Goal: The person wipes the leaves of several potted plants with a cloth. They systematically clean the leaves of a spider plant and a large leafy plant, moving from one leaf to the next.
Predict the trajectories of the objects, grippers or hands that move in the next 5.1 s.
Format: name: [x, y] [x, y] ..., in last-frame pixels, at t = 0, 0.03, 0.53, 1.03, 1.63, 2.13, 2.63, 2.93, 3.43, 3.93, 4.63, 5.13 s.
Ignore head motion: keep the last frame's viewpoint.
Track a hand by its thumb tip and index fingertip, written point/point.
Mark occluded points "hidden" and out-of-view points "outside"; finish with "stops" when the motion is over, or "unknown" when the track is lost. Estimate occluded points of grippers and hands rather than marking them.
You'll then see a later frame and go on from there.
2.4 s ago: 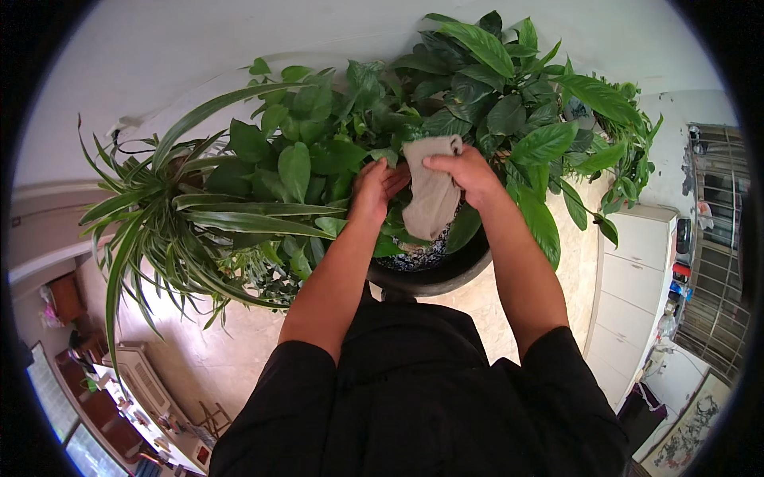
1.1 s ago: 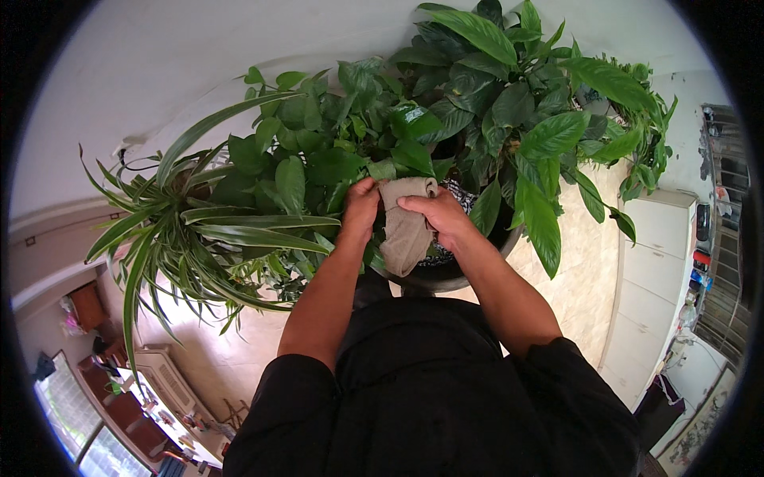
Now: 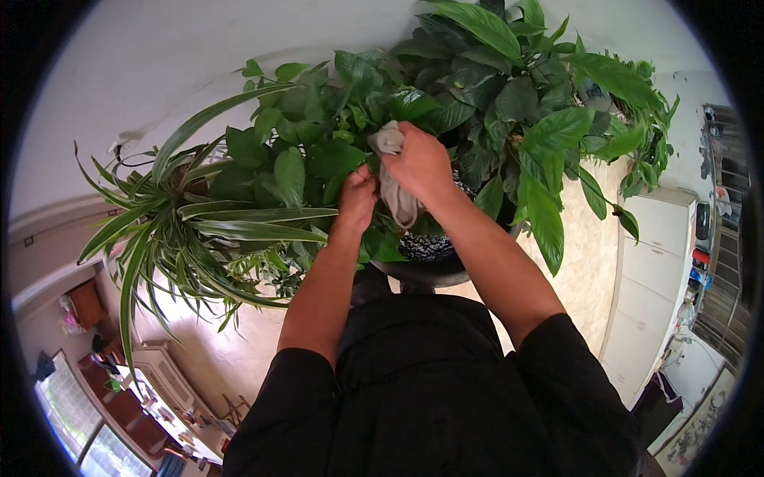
beige cloth: [394, 173] [393, 174] [393, 210] [393, 167] [395, 179] [394, 199] [445, 238] [459, 234] [422, 146] [418, 168] [419, 159] [419, 157]
left hand: [377, 175]/[384, 160] [377, 174]/[383, 160] [370, 163]/[381, 158] [375, 164]/[378, 160] [375, 167]/[381, 156] [371, 173]/[380, 158] [385, 107]/[386, 91] [420, 149]/[426, 130] [394, 138]/[396, 115] [369, 114]/[357, 94] [374, 109]/[364, 88] [377, 121]/[376, 96]
right hand: [392, 157]/[398, 140] [389, 156]/[394, 140] [396, 205]/[398, 191] [392, 159]/[396, 141] [394, 167]/[395, 145] [398, 194]/[398, 175] [446, 234]/[447, 213] [460, 227]/[461, 204] [419, 131]/[426, 107] [412, 144]/[416, 132] [410, 134]/[414, 123] [412, 135]/[413, 120]

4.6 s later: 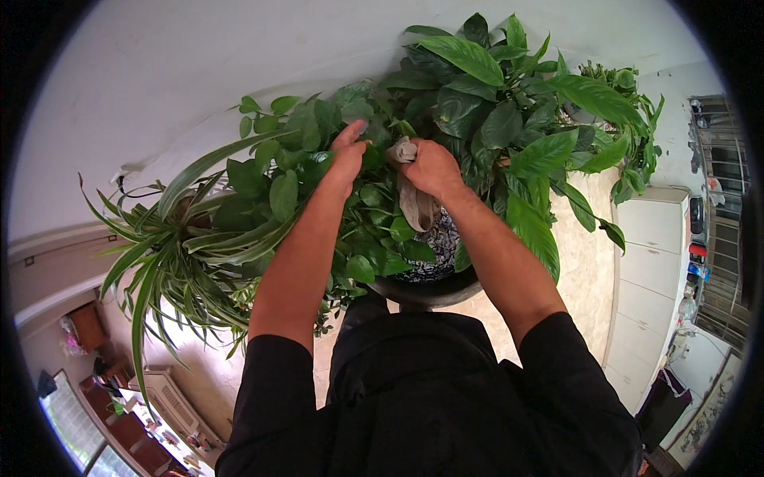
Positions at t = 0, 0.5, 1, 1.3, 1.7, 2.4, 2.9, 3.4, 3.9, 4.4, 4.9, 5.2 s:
beige cloth: [412, 187] [413, 185] [394, 161] [400, 169] [395, 155] [414, 147] [430, 185] [391, 149] [391, 124] [409, 159] [340, 167] [313, 147]
left hand: [367, 140]/[358, 119] [371, 151]/[369, 126] [381, 167]/[380, 139] [383, 167]/[378, 134] [382, 167]/[378, 132] [369, 165]/[367, 131] [329, 137]/[311, 111] [334, 96]/[343, 95] [350, 110]/[352, 104] [300, 147]/[304, 130] [303, 122]/[304, 111] [294, 109]/[307, 117]
right hand: [403, 164]/[406, 153] [404, 164]/[405, 150] [401, 152]/[398, 142] [402, 155]/[402, 146] [401, 150]/[399, 139] [414, 129]/[418, 115] [429, 166]/[431, 150] [383, 131]/[384, 116] [373, 98]/[381, 90] [402, 129]/[403, 117] [327, 154]/[327, 131] [319, 139]/[316, 124]

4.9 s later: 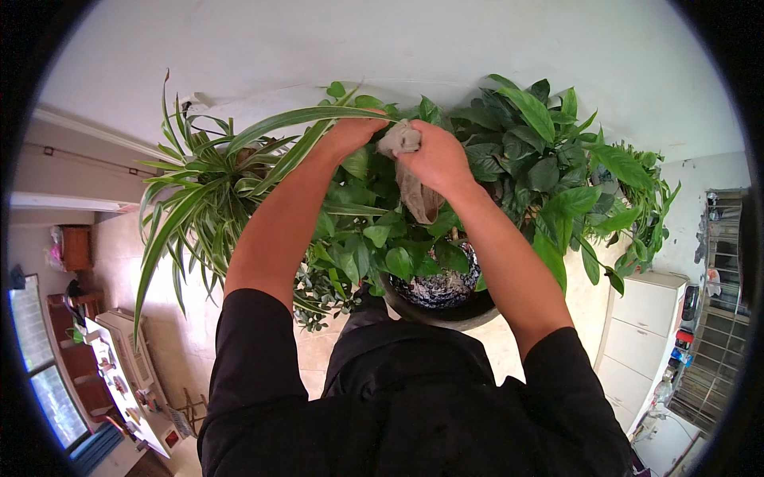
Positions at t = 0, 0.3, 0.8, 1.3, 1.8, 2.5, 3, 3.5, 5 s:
beige cloth: [409, 167] [387, 144] [394, 144] [421, 116] [457, 177] [381, 173] [413, 202] [457, 259] [365, 249]
left hand: [384, 120]/[384, 112] [380, 106]/[385, 118] [369, 98]/[383, 108] [374, 103]/[384, 118] [333, 155]/[339, 148] [393, 197]/[387, 165] [386, 202]/[390, 174] [284, 195]/[292, 168] [338, 245]/[346, 231]
right hand: [403, 152]/[407, 133] [395, 139]/[396, 126] [392, 133]/[396, 119] [410, 93]/[424, 86] [461, 148]/[468, 138] [391, 169]/[388, 157] [411, 188]/[409, 172] [455, 247]/[459, 224] [357, 235]/[364, 219]

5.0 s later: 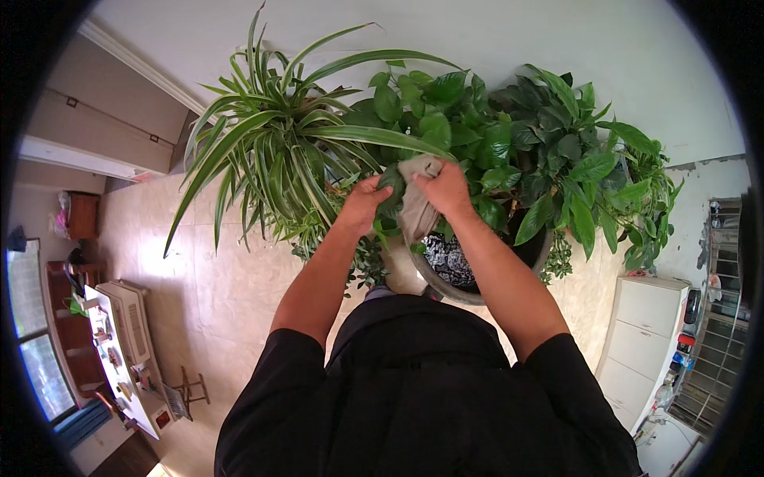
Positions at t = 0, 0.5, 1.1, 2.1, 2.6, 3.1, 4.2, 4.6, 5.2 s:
beige cloth: [418, 194] [410, 192] [412, 182] [410, 236] [425, 218] [410, 205] [400, 197] [397, 197] [404, 199]
left hand: [391, 190]/[399, 179] [379, 179]/[391, 172] [363, 172]/[399, 170] [374, 163]/[393, 156] [394, 154]/[395, 137] [395, 157]/[395, 149] [375, 176]/[376, 171] [384, 183]/[390, 178] [376, 180]/[393, 177]
right hand: [414, 179]/[419, 168] [407, 178]/[412, 163] [414, 174]/[417, 161] [410, 224]/[412, 208] [427, 213]/[432, 192] [406, 200]/[412, 182] [401, 184]/[412, 171] [395, 192]/[405, 180] [402, 188]/[408, 176]

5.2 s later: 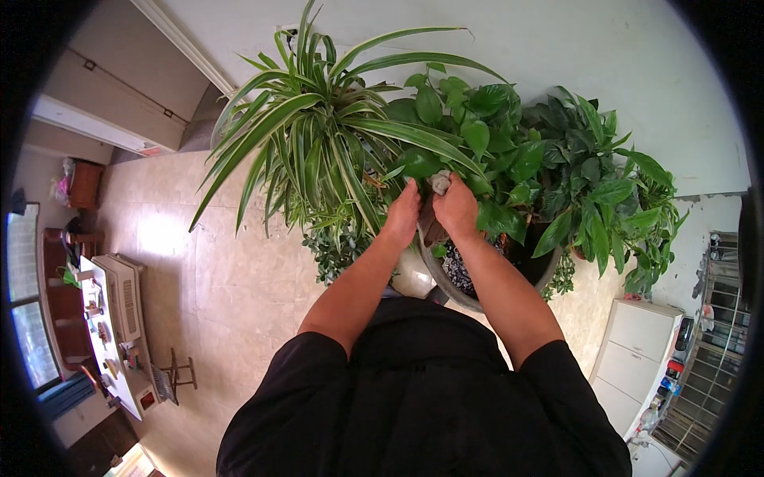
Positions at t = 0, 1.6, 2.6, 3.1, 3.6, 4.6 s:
beige cloth: [434, 200] [348, 172] [555, 314] [567, 319] [578, 308] [569, 254]
left hand: [409, 179]/[423, 178] [316, 171]/[340, 158] [408, 275]/[414, 275] [540, 273]/[541, 270] [549, 233]/[541, 219] [548, 235]/[550, 225]
right hand: [434, 190]/[440, 178] [355, 171]/[354, 167] [564, 305]/[568, 293] [576, 310]/[577, 303] [585, 298]/[586, 291] [573, 245]/[575, 237]

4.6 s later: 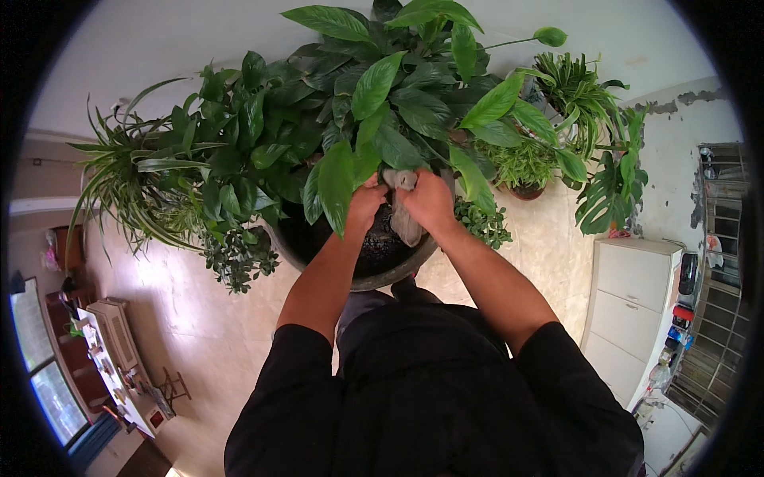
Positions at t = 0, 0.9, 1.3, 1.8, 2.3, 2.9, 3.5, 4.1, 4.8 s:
beige cloth: [402, 203] [391, 193] [386, 185] [385, 181] [390, 195] [393, 207] [452, 230] [464, 245] [434, 226]
left hand: [389, 185]/[392, 171] [364, 163]/[383, 152] [360, 164]/[382, 155] [360, 168]/[377, 159] [356, 170]/[372, 156] [357, 174]/[375, 162] [427, 226]/[436, 225] [396, 163]/[395, 158] [383, 126]/[389, 118]
right hand: [403, 189]/[410, 177] [389, 182]/[395, 175] [387, 177]/[391, 173] [387, 176]/[386, 164] [388, 180]/[390, 173] [396, 196]/[398, 183] [455, 221]/[460, 204] [464, 235]/[467, 219] [435, 221]/[436, 204]

